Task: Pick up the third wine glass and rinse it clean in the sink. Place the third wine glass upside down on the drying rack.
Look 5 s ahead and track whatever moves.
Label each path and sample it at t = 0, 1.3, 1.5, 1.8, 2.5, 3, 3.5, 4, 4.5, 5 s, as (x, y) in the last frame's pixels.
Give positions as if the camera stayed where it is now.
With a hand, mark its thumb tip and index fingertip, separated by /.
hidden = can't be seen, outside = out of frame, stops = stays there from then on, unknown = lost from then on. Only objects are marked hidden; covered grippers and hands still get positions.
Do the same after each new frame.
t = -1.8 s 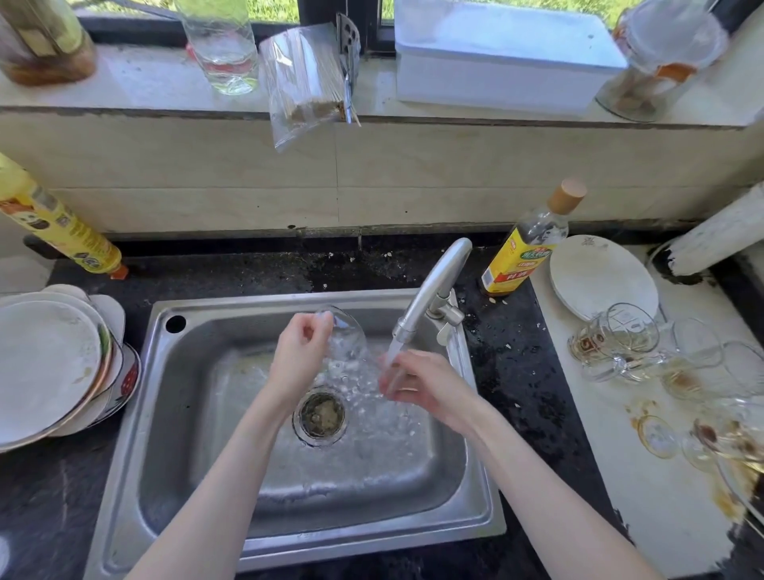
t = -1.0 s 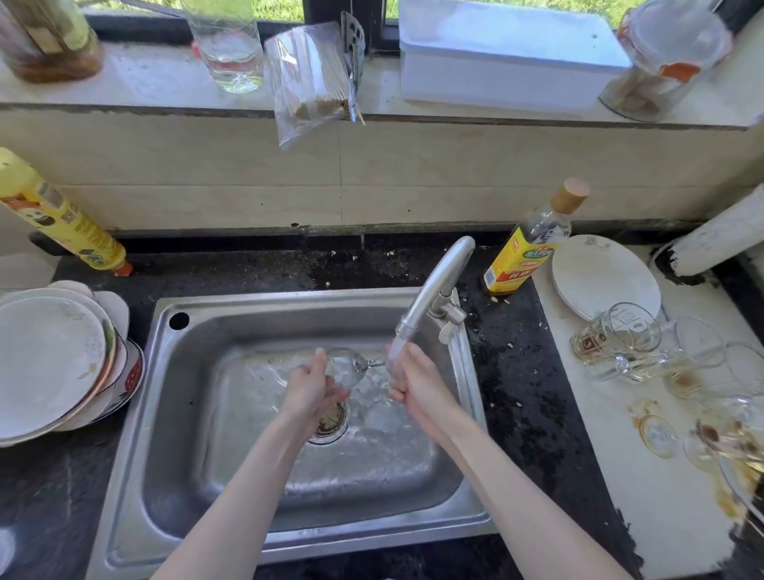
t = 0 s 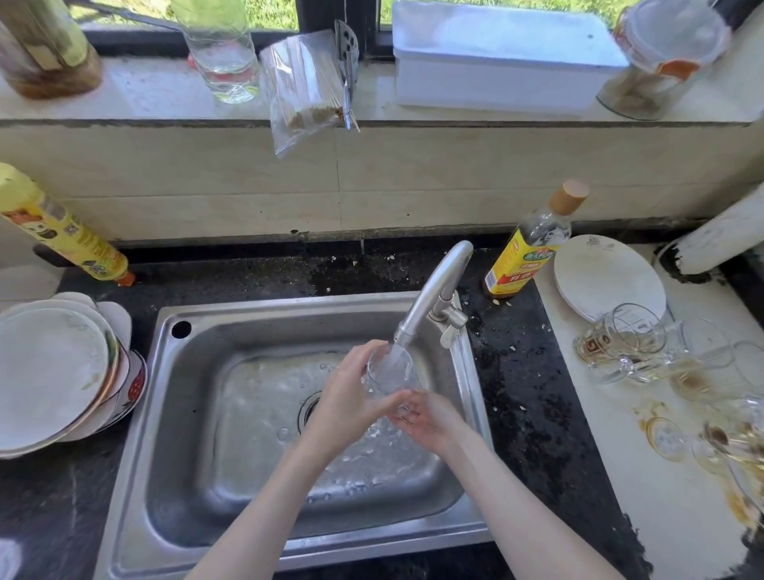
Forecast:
small clear wine glass: (389, 373) (394, 362) (399, 356) (382, 365) (398, 402) (422, 413) (510, 507) outside hidden hidden
left hand: (410, 392)/(396, 346) (411, 383)/(397, 337) (415, 376)/(399, 328) (404, 372)/(378, 339) (396, 421)/(373, 379) (387, 434)/(380, 384) (424, 488)/(412, 453) outside unknown
right hand: (396, 398)/(389, 389) (477, 309)/(467, 310) (478, 309)/(464, 310) (404, 394)/(388, 418) (427, 366)/(422, 370) (420, 393)/(419, 391) (505, 476)/(505, 468) outside unknown

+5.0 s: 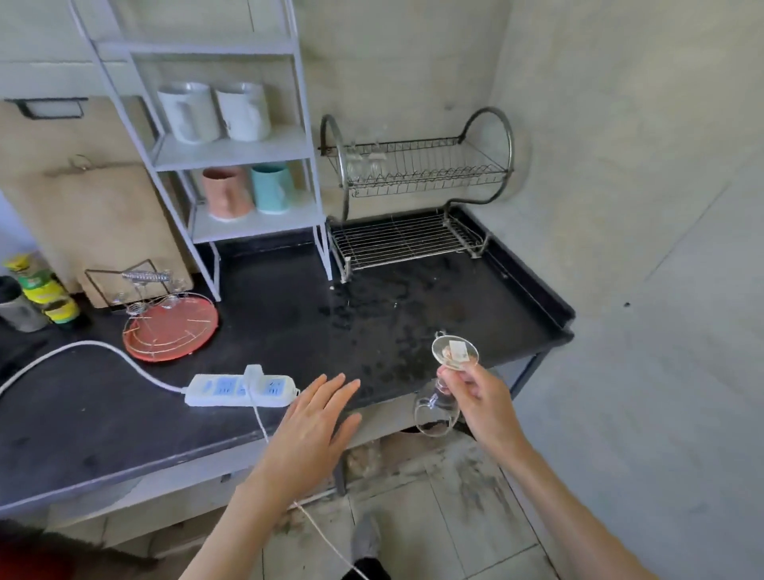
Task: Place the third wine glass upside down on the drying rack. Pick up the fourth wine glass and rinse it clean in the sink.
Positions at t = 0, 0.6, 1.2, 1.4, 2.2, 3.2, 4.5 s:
small clear wine glass: (442, 392) (444, 176) (406, 150) (403, 151) (418, 131) hidden hidden
left hand: (356, 420)/(357, 371) (395, 213)/(393, 198) (388, 200)/(380, 186) (385, 211)/(382, 183) (398, 216)/(380, 203) outside outside
right hand: (446, 374)/(439, 378) (446, 163)/(441, 165) (402, 137)/(398, 142) (399, 139)/(396, 144) (415, 179)/(408, 159) (105, 542)/(74, 500) outside

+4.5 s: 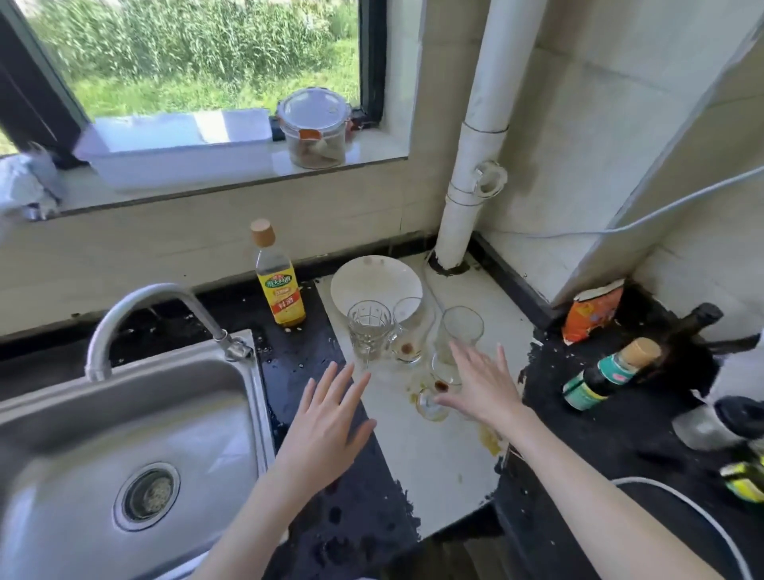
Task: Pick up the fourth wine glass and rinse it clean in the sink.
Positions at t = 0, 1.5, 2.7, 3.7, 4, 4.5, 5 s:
larger clear wine glass: (445, 375) (162, 463) (184, 480) (188, 452) (190, 453) (188, 456) (208, 496)
metal faucet handle: (239, 350) (233, 353) (226, 362) stops
left hand: (376, 417)/(368, 373) (127, 472)/(94, 435) (137, 442)/(148, 461) (110, 441)/(125, 428) (119, 451)/(126, 433) (110, 449)/(113, 436) (133, 459)/(147, 493)
right hand: (426, 393)/(452, 331) (210, 365)/(234, 337) (173, 432)/(182, 443) (151, 424)/(151, 420) (154, 425)/(143, 419) (154, 422)/(141, 440) (151, 454)/(153, 496)

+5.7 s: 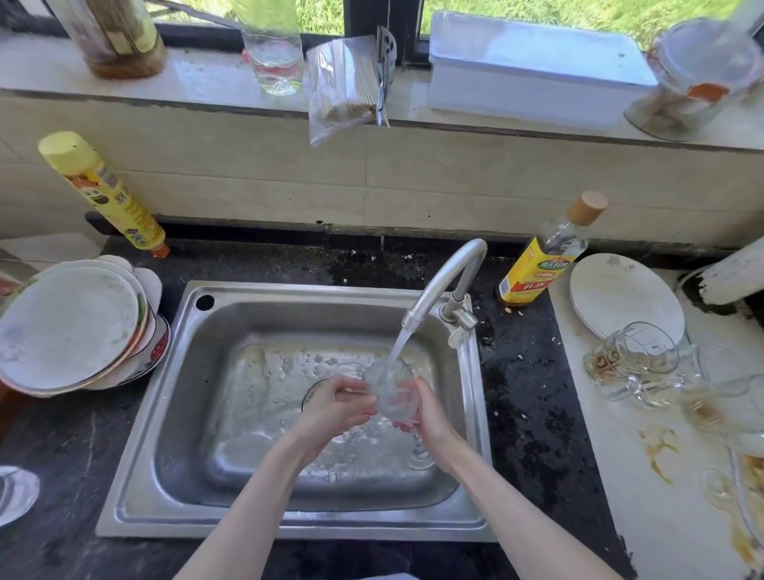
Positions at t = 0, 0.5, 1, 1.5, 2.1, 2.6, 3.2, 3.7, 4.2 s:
larger clear wine glass: (398, 401) (398, 383) (401, 384) (411, 377) (413, 391) (414, 387) (414, 369) stops
left hand: (377, 401)/(366, 391) (394, 392)/(393, 357) (388, 372)/(393, 372) (400, 395)/(405, 396) (391, 413)/(407, 404) (389, 404)/(399, 402) (393, 399)/(401, 379) (405, 386)/(401, 380) (409, 388)/(402, 378)
right hand: (414, 373)/(389, 386) (411, 343)/(374, 363) (411, 348)/(378, 374) (415, 337)/(377, 360) (425, 344)/(386, 375) (422, 336)/(380, 364) (430, 333)/(387, 349) (427, 332)/(385, 355) (431, 328)/(384, 355)

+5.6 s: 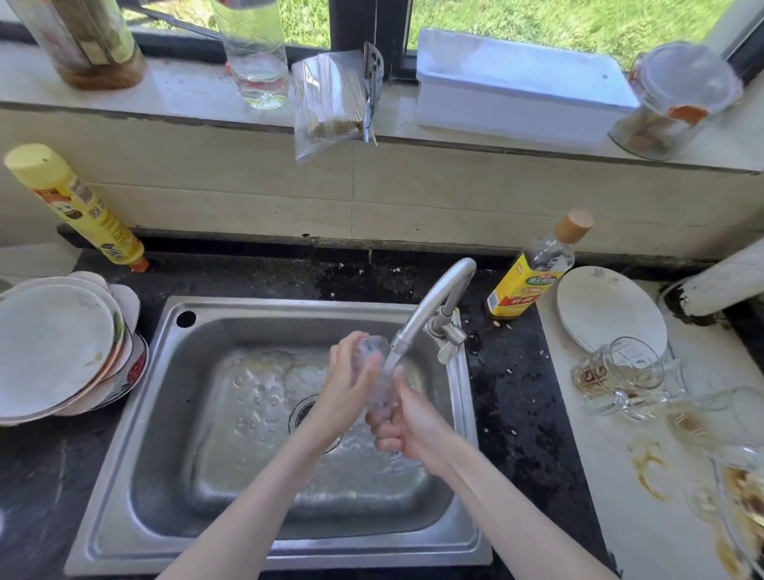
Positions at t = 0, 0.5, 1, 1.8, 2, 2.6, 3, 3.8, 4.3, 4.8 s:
larger clear wine glass: (376, 373) (375, 379) (374, 376) (372, 369) (357, 363) (358, 354) (348, 379) (376, 386) (386, 373) (403, 370)
left hand: (380, 353)/(378, 341) (364, 341)/(372, 362) (356, 330)/(362, 359) (382, 342)/(364, 328) (353, 320)/(342, 329) (332, 301)/(334, 314) (318, 352)/(326, 372) (369, 372)/(372, 374) (363, 378)/(365, 377) (377, 372)/(376, 374)
right hand: (394, 362)/(357, 396) (382, 352)/(364, 396) (393, 349)/(359, 390) (388, 345)/(352, 397) (366, 369)/(356, 412) (374, 387)/(374, 387) (374, 369)/(361, 367) (391, 364)/(362, 368) (373, 373)/(363, 381) (376, 373)/(372, 373)

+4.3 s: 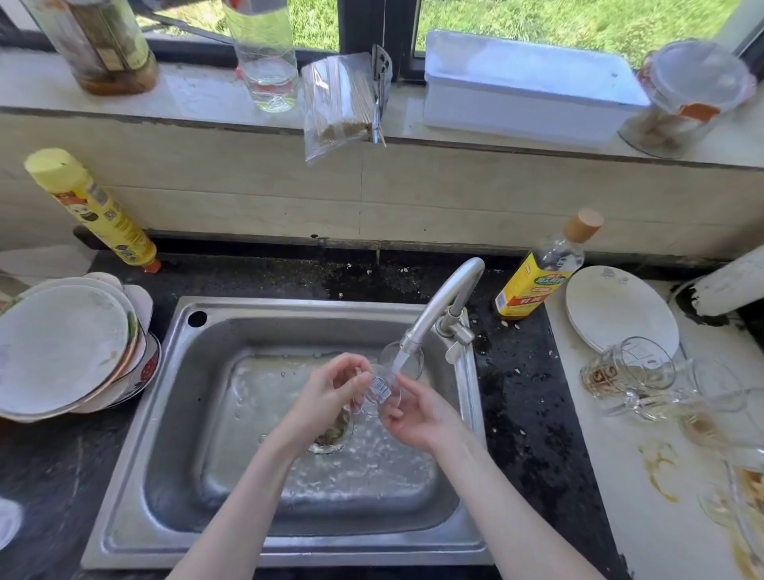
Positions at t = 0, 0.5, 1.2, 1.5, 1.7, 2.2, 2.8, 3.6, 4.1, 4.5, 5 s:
larger clear wine glass: (395, 372) (412, 369) (413, 360) (395, 367) (388, 375) (379, 381) (393, 378) (390, 377) (393, 389) (407, 398) (420, 419)
left hand: (372, 377)/(375, 376) (386, 371)/(385, 373) (371, 394)/(368, 394) (387, 395)/(382, 407) (400, 394)/(392, 377) (400, 406)/(377, 353) (407, 405)/(394, 352) (407, 400)/(388, 348) (421, 418)/(389, 361) (404, 433)/(381, 385) (416, 454)/(396, 391)
right hand: (382, 373)/(372, 380) (385, 372)/(381, 372) (441, 326)/(415, 330) (405, 335)/(394, 335) (401, 345)/(385, 348) (428, 355)/(421, 359) (447, 363)/(438, 364) (485, 332)/(473, 329) (404, 396)/(393, 407) (444, 369)/(437, 377) (437, 395)/(430, 390)

